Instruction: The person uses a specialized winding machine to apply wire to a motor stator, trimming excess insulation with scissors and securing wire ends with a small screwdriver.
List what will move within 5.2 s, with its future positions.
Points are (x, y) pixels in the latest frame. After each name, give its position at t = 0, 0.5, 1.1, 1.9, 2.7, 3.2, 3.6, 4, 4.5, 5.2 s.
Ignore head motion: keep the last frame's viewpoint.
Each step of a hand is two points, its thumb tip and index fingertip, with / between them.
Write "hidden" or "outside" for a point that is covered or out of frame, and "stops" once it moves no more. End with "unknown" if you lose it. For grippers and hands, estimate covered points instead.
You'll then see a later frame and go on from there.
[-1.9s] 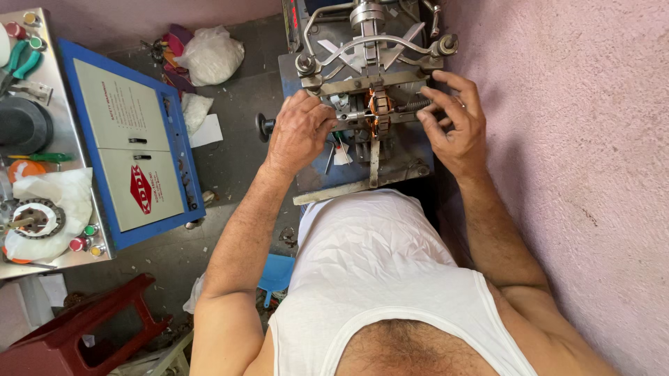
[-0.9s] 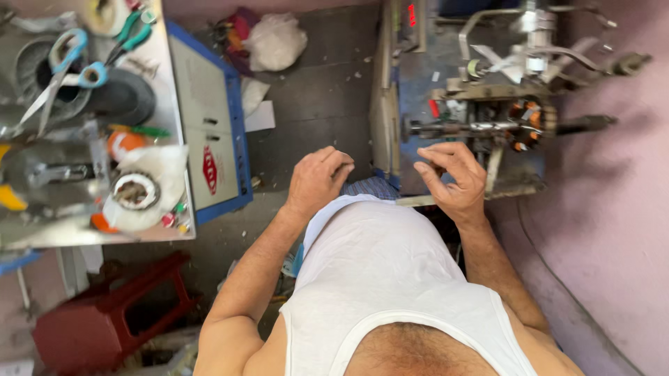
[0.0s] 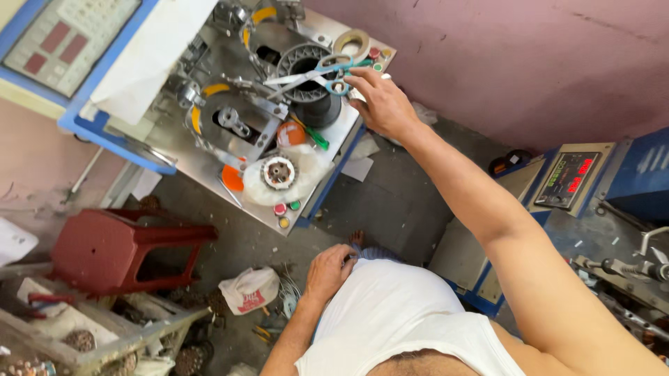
blue-handled scissors: (317, 75) (312, 75) (315, 74) (518, 296) outside outside outside outside outside (483, 300)
left hand: (355, 260)/(352, 255) (322, 216)/(321, 210) (335, 204)/(336, 199) (476, 253)/(480, 247) outside/(643, 374) (622, 369)/(624, 359) (623, 369)/(627, 361) (622, 369)/(627, 362) (614, 351)/(619, 348) (477, 299)/(479, 311)
right hand: (355, 103)/(348, 81) (342, 78)/(331, 71) (341, 75)/(337, 63) (501, 334)/(512, 282) outside outside outside outside outside (474, 345)/(495, 298)

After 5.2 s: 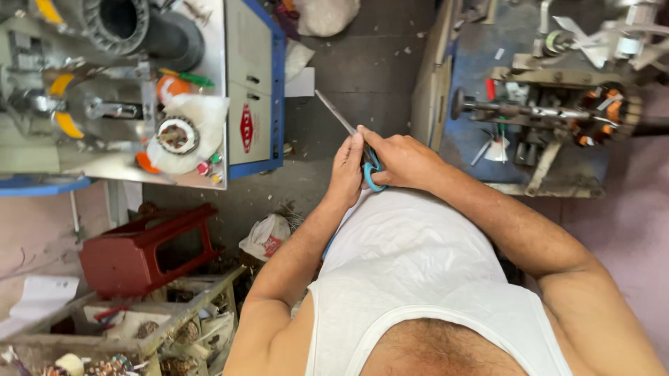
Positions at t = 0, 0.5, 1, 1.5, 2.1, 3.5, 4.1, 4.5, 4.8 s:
blue-handled scissors: (353, 134) (211, 95) (184, 101) (326, 125) (470, 165) (541, 160) (541, 160) (542, 148) (542, 148)
copper-wound motor stator: (608, 115) (608, 115) (608, 115) (608, 115) (608, 115) (599, 96) (576, 92) stops
left hand: (357, 136)/(371, 144) (186, 79)/(199, 80) (175, 85)/(178, 84) (343, 134)/(340, 128) (418, 141)/(418, 131) (577, 113)/(618, 61) (541, 103)/(567, 72) (465, 153)/(463, 141) (467, 153)/(465, 135)
right hand: (368, 180)/(357, 124) (350, 144)/(345, 124) (341, 148)/(338, 130) (334, 160)/(334, 108) (486, 184)/(484, 164) (591, 100)/(576, 104) (565, 135)/(565, 137) (532, 181)/(552, 149) (531, 181)/(553, 150)

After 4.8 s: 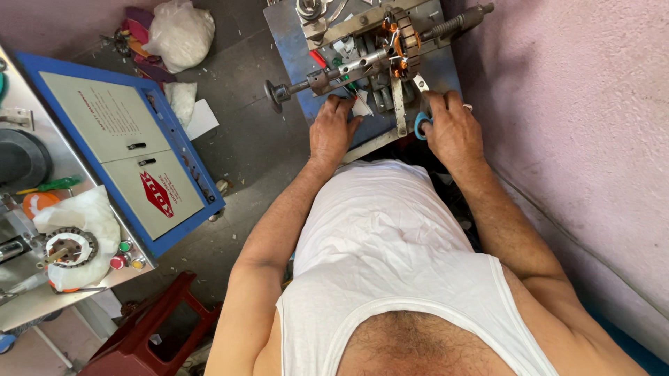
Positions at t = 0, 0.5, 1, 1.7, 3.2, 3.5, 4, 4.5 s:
blue-handled scissors: (423, 94) (429, 108) (435, 139) (348, 127) (421, 88) stops
small white insulation paper piece: hidden hidden (342, 111) (301, 83) (379, 86) (403, 90) (413, 89) (419, 82)
left hand: (361, 120)/(353, 104) (353, 117)/(348, 111) (342, 113)/(340, 99) (298, 88)/(295, 79) (376, 88)/(374, 75) (397, 87)/(394, 73) (404, 91)/(402, 78) (413, 91)/(412, 79)
right hand: (422, 129)/(428, 94) (430, 136)/(436, 105) (440, 173)/(437, 135) (355, 177)/(340, 111) (408, 121)/(430, 69) (420, 105)/(424, 66) (418, 98)/(418, 75) (423, 87)/(424, 72)

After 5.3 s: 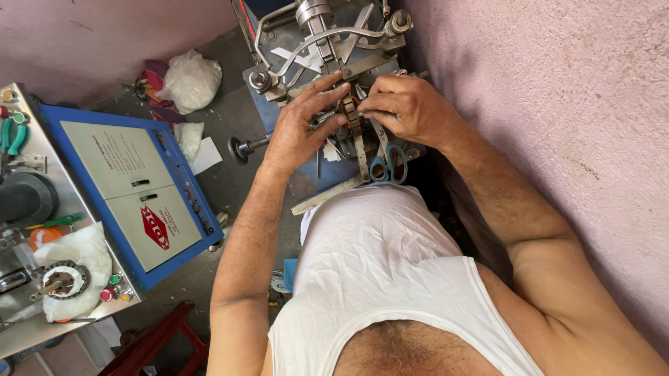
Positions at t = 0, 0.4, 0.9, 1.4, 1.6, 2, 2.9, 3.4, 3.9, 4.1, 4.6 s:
copper-wound motor stator: (351, 109) (351, 108) (349, 107) (349, 108) (349, 108) (350, 110) (347, 111) (347, 109) (346, 112) (347, 117) (344, 120)
right hand: (366, 118)/(363, 108) (365, 117)/(362, 109) (363, 118)/(359, 107) (364, 118)/(360, 110) (364, 117)/(358, 110) (365, 119)/(366, 112) (363, 119)/(362, 114) (362, 117)/(365, 108) (361, 118)/(364, 111) (371, 116)/(375, 113) (340, 158)/(344, 159)

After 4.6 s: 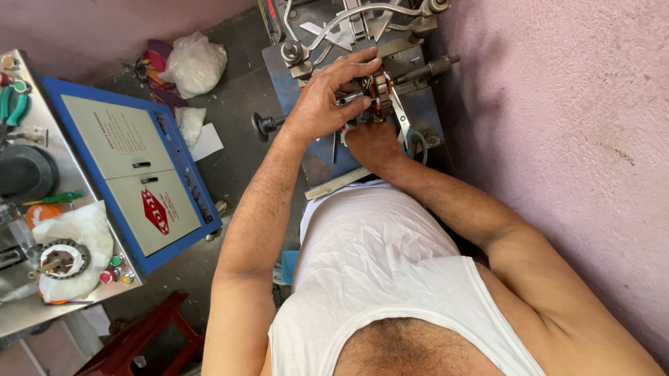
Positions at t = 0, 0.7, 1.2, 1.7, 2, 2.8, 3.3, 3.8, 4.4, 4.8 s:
green-handled screwdriver: hidden hidden hidden (397, 158) (421, 154) hidden hidden hidden hidden hidden
copper-wound motor stator: (379, 91) (383, 92) (386, 93) (388, 87) (389, 81) (390, 81) (389, 82) (388, 84) stops
left hand: (367, 103)/(381, 61) (376, 107)/(385, 65) (381, 109)/(389, 66) (383, 105)/(390, 62) (383, 100)/(389, 56) (385, 102)/(389, 60) (382, 102)/(387, 63) (378, 104)/(387, 64) (378, 105)/(386, 64) (380, 100)/(387, 65)
right hand: (357, 138)/(360, 140) (350, 134)/(353, 130) (357, 150)/(364, 148) (420, 141)/(421, 136) (409, 122)/(399, 119) (405, 107)/(403, 96) (404, 101)/(406, 90) (400, 101)/(408, 93) (399, 102)/(410, 92) (402, 104)/(419, 98)

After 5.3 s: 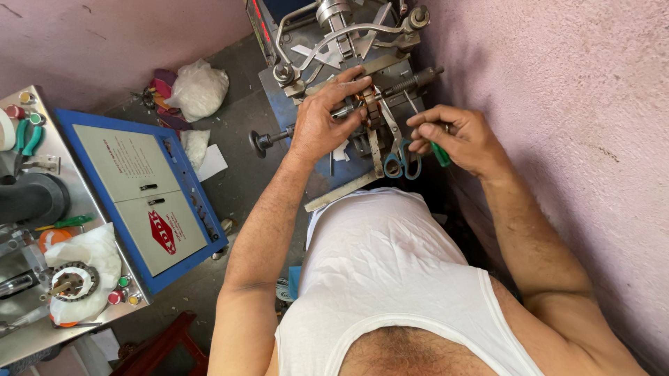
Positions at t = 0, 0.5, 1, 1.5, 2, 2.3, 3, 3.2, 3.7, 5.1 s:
green-handled screwdriver: (431, 138) (435, 116) (414, 120) (415, 110) (433, 96) (431, 111) (429, 123) (430, 113) (421, 125) (353, 145)
left hand: (363, 115)/(369, 78) (365, 115)/(374, 80) (367, 117)/(373, 82) (369, 117)/(375, 83) (370, 115)/(373, 83) (369, 113)/(374, 81) (370, 113)/(373, 82) (371, 115)/(374, 84) (365, 117)/(368, 84) (327, 164)/(329, 155)
right hand: (421, 129)/(411, 122) (418, 120)/(410, 109) (391, 114)/(405, 110) (390, 107)/(404, 101) (407, 101)/(421, 91) (404, 107)/(419, 103) (402, 112)/(418, 113) (399, 108)/(410, 110) (391, 121)/(401, 119) (408, 168)/(420, 152)

